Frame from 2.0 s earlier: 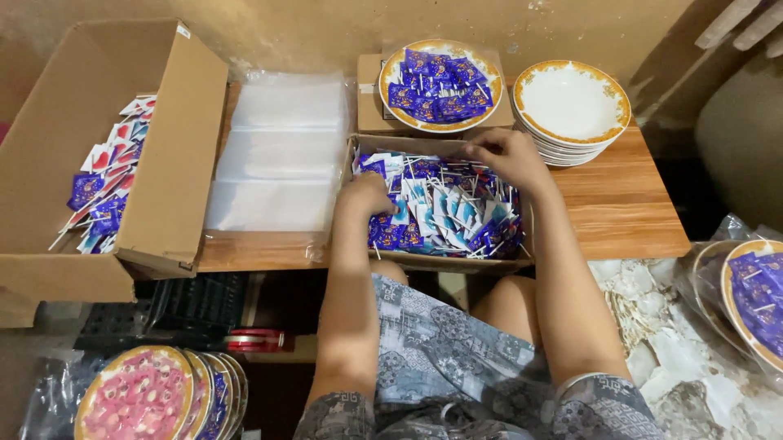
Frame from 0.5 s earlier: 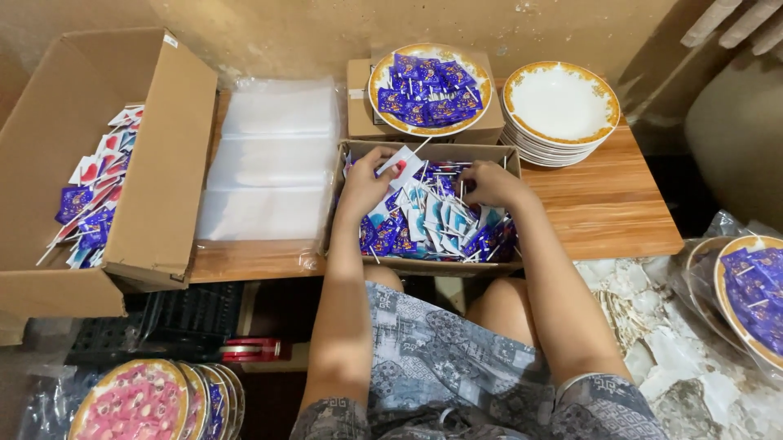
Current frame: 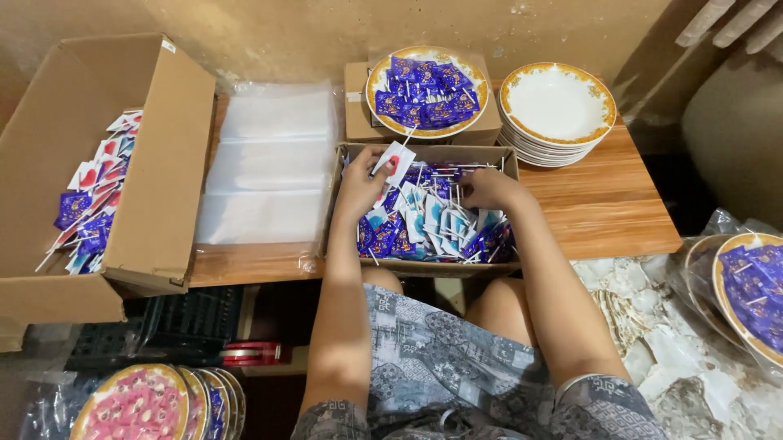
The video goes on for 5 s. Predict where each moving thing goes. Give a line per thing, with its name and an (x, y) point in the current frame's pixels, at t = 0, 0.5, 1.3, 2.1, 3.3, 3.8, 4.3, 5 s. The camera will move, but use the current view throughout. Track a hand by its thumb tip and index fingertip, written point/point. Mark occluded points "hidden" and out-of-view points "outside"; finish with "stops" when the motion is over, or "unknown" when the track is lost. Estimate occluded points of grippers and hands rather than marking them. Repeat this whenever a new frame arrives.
red lollipop in purple and white wrapper: (394, 163) (392, 161) (382, 153) (365, 143) (369, 108) (383, 100) stops
purple-wrapped lollipop: hidden (469, 173) (441, 153) (433, 176) (426, 163) (429, 112) (422, 108) (424, 116)
left hand: (393, 164)/(393, 151) (389, 161)/(388, 150) (379, 160)/(377, 141) (362, 155)/(356, 133) (363, 122)/(369, 110) (382, 117)/(389, 108) (383, 118)/(390, 100) (369, 181)/(353, 175)
right hand: (465, 203)/(463, 196) (455, 178)/(455, 171) (456, 172)/(446, 139) (458, 160)/(450, 165) (429, 160)/(421, 154) (432, 125)/(422, 114) (416, 125)/(410, 112) (481, 133)/(482, 143)

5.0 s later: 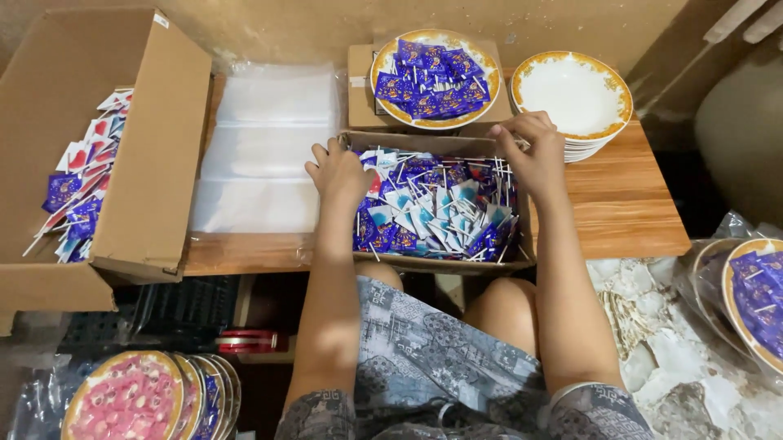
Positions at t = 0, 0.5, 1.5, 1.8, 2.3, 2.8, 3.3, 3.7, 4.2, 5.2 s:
red lollipop in purple and white wrapper: (371, 183) (375, 168) (379, 125) (375, 125) (362, 107) (393, 89) stops
purple-wrapped lollipop: hidden hidden (437, 184) (443, 176) (462, 140) (473, 102) (455, 97) (453, 97) (453, 97) (460, 103)
left hand: (371, 174)/(354, 166) (376, 178)/(372, 176) (371, 137)/(364, 127) (365, 134)/(359, 123) (353, 120)/(351, 111) (385, 94)/(389, 87) (387, 102)/(392, 94) (390, 104)/(393, 97) (390, 105)/(399, 92) (360, 183)/(369, 163)
right hand: (492, 127)/(492, 138) (490, 189)/(488, 185) (434, 203)/(436, 180) (436, 188)/(435, 169) (455, 149)/(466, 126) (471, 115)/(477, 100) (457, 115)/(456, 92) (447, 110)/(447, 92) (447, 109)/(445, 90) (439, 190)/(439, 184)

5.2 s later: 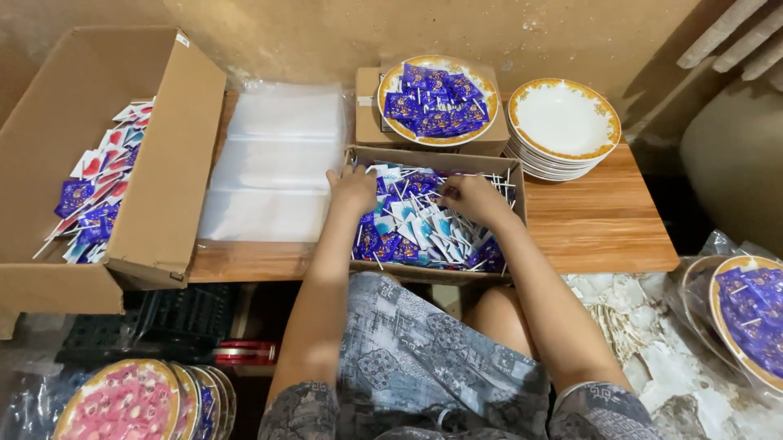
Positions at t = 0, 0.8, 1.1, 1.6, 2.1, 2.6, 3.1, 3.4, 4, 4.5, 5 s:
purple-wrapped lollipop: (376, 183) (383, 165) (383, 140) (399, 106) stops
purple-wrapped lollipop: (426, 185) (440, 185) (427, 188) (446, 180) (449, 155) (442, 124) (426, 118) (429, 119) (427, 118) (429, 125) (429, 125)
left hand: (365, 193)/(374, 175) (380, 173)/(380, 158) (385, 144)/(377, 136) (406, 117)/(406, 114) (401, 110)/(401, 99) (401, 115)/(398, 97) (407, 121)/(409, 99) (402, 123)/(405, 104) (398, 126)/(407, 107) (400, 143)/(400, 141) (374, 218)/(374, 211)
right hand: (441, 200)/(441, 195) (454, 167)/(455, 163) (432, 191)/(438, 180) (455, 174)/(474, 121) (450, 159)/(459, 135) (441, 142)/(441, 114) (435, 129)/(433, 114) (438, 130)/(436, 111) (427, 131)/(424, 115) (463, 128)/(453, 120) (471, 194)/(466, 189)

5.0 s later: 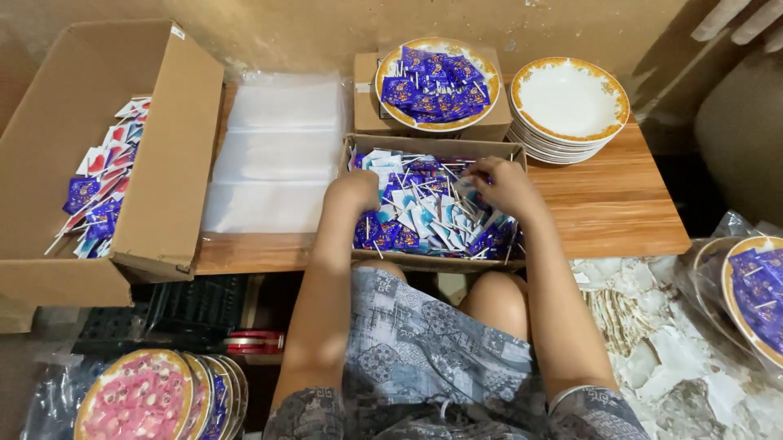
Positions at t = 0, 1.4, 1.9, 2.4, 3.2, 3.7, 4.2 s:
purple-wrapped lollipop: hidden hidden (419, 174) (421, 174) (395, 136) (424, 104) (424, 99)
purple-wrapped lollipop: hidden hidden (446, 168) (459, 151) (486, 136) (473, 101) (457, 98)
left hand: (373, 206)/(373, 199) (393, 187)/(404, 176) (416, 183)/(430, 170) (422, 191)/(433, 165) (389, 129)/(380, 93) (432, 121)/(415, 94) (438, 114)/(426, 95)
right hand: (470, 179)/(466, 174) (452, 196)/(452, 183) (454, 172)/(459, 163) (461, 156)/(473, 147) (483, 136)/(503, 124) (485, 117)/(474, 91) (460, 106)/(455, 90)

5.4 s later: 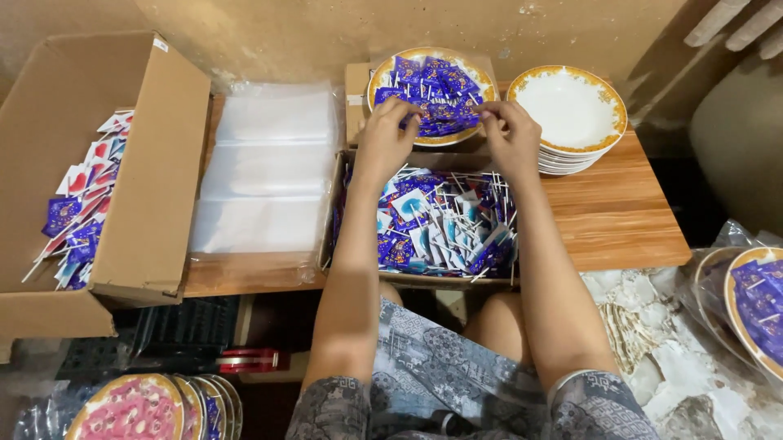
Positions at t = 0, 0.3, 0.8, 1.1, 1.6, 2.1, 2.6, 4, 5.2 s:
purple-wrapped lollipop: hidden hidden (413, 187) (415, 188) (415, 170) (414, 170) (422, 181) (396, 96) (408, 88)
purple-wrapped lollipop: hidden hidden hidden hidden hidden (494, 254) (492, 259) (453, 104) (454, 86)
left hand: (417, 120)/(423, 116) (413, 151)/(413, 153) (403, 193)/(411, 187) (407, 198)/(407, 187) (416, 170)/(415, 163) (417, 162)/(416, 154) (437, 178)/(433, 166) (395, 102)/(394, 89) (404, 88)/(402, 84)
right hand: (483, 114)/(476, 111) (487, 160)/(480, 164) (487, 217)/(483, 211) (487, 225)/(479, 208) (481, 220)/(476, 202) (484, 230)/(483, 222) (502, 264)/(496, 242) (460, 91)/(458, 89) (463, 89)/(465, 71)

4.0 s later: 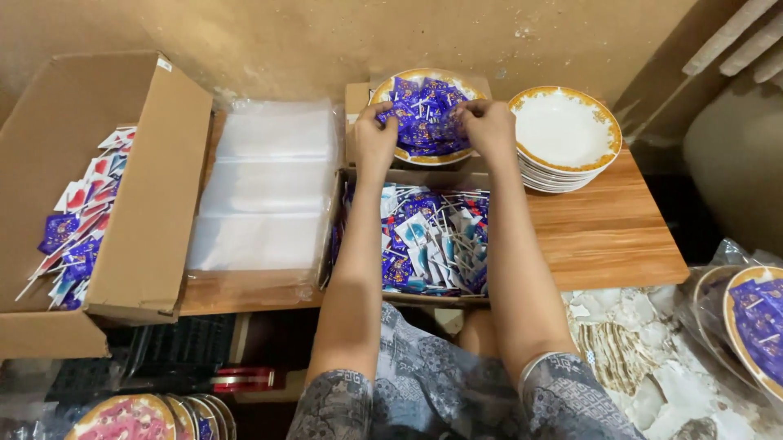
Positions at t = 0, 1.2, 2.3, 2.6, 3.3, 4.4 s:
purple-wrapped lollipop: (451, 123) (452, 106) hidden hidden hidden hidden
left hand: (393, 121)/(393, 109) (403, 107)/(400, 103) (379, 91)/(379, 87) (370, 114)/(367, 91) (391, 117)/(378, 99) (382, 111)/(380, 100)
right hand: (458, 111)/(456, 109) (461, 109)/(463, 92) (475, 121)/(486, 113) (482, 121)/(491, 116) (483, 129)/(491, 119) (479, 138)/(489, 126)

